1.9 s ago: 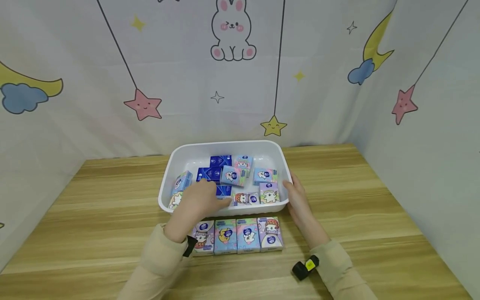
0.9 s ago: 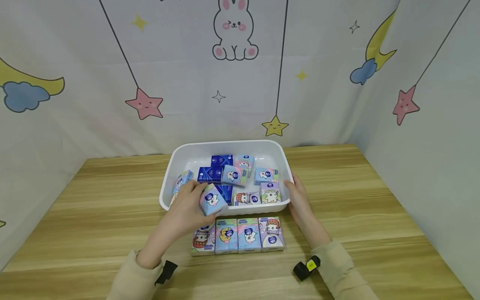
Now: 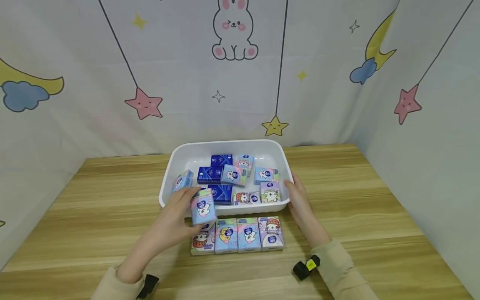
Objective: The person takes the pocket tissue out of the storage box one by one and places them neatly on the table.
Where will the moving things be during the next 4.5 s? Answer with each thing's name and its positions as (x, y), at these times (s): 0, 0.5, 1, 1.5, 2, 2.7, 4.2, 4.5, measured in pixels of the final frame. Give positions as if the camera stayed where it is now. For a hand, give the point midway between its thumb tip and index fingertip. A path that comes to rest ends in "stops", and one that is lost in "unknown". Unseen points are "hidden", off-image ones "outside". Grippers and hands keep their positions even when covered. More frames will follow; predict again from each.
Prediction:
light blue cartoon tissue pack: (203, 208) (191, 221) (182, 235) (177, 238) (178, 238) (180, 237) (189, 238) (189, 238)
blue tissue pack with yellow moon: (226, 236) (226, 236) (226, 236) (226, 236) (226, 236) (226, 236) (235, 236) (235, 236)
left hand: (198, 205) (186, 218) (180, 231) (176, 233) (176, 234) (179, 233) (187, 234) (187, 234)

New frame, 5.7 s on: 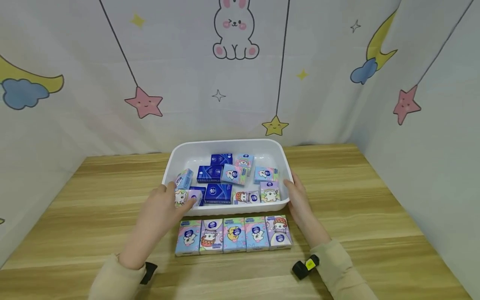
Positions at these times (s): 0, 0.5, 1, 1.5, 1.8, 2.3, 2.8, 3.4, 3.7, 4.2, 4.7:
purple and green cartoon tissue pack: (186, 197) (188, 198) (189, 197) (189, 196) (188, 195) (185, 192) (179, 194) (174, 207) (169, 222) (162, 234) (166, 238)
left hand: (181, 193) (186, 195) (191, 200) (187, 195) (184, 190) (183, 185) (179, 186) (174, 204) (175, 218) (171, 230) (172, 235)

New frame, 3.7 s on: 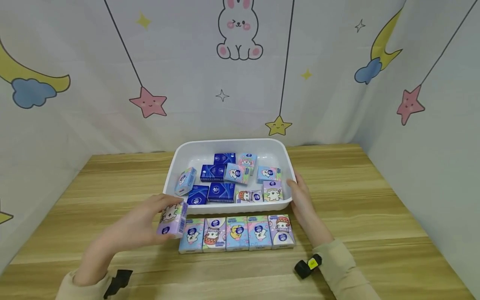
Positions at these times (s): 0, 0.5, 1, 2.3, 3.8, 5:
purple and green cartoon tissue pack: (173, 220) (166, 231) (170, 235) stops
left hand: (178, 216) (174, 227) (176, 232) (179, 230) (179, 209) (186, 179)

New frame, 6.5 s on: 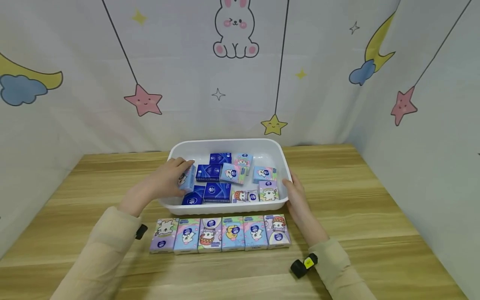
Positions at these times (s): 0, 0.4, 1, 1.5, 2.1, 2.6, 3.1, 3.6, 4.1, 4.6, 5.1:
light blue cartoon tissue pack: (186, 178) (187, 177) (169, 189) (148, 204) (135, 224) (142, 233) stops
left hand: (188, 176) (187, 174) (172, 187) (153, 202) (143, 224) (147, 230) (148, 232) (151, 233) (153, 232) (157, 230) (153, 217)

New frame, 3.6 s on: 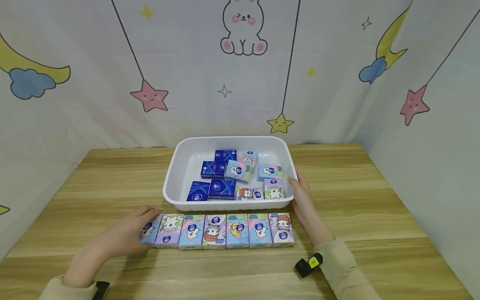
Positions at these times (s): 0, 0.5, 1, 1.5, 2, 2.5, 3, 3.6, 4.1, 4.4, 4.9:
left hand: (156, 229) (158, 228) (162, 226) (158, 212) (183, 192) (195, 187) (197, 191) (199, 190) (199, 189) (198, 187) (197, 182)

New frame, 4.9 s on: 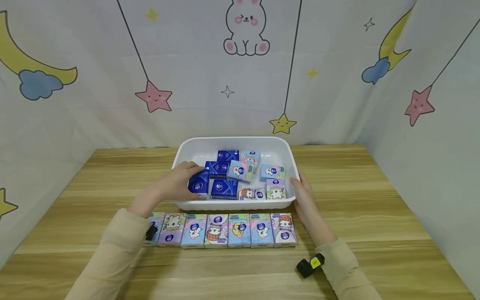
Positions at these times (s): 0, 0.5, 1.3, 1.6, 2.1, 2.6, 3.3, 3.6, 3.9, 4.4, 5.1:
dark blue tissue pack: (198, 182) (191, 180) (178, 181) (170, 186) (164, 193) (157, 201) (138, 213) (132, 218) (128, 223) (128, 226) (129, 227)
left hand: (199, 181) (191, 178) (178, 180) (171, 184) (164, 190) (160, 199) (143, 210) (137, 216) (132, 221) (132, 224) (134, 226)

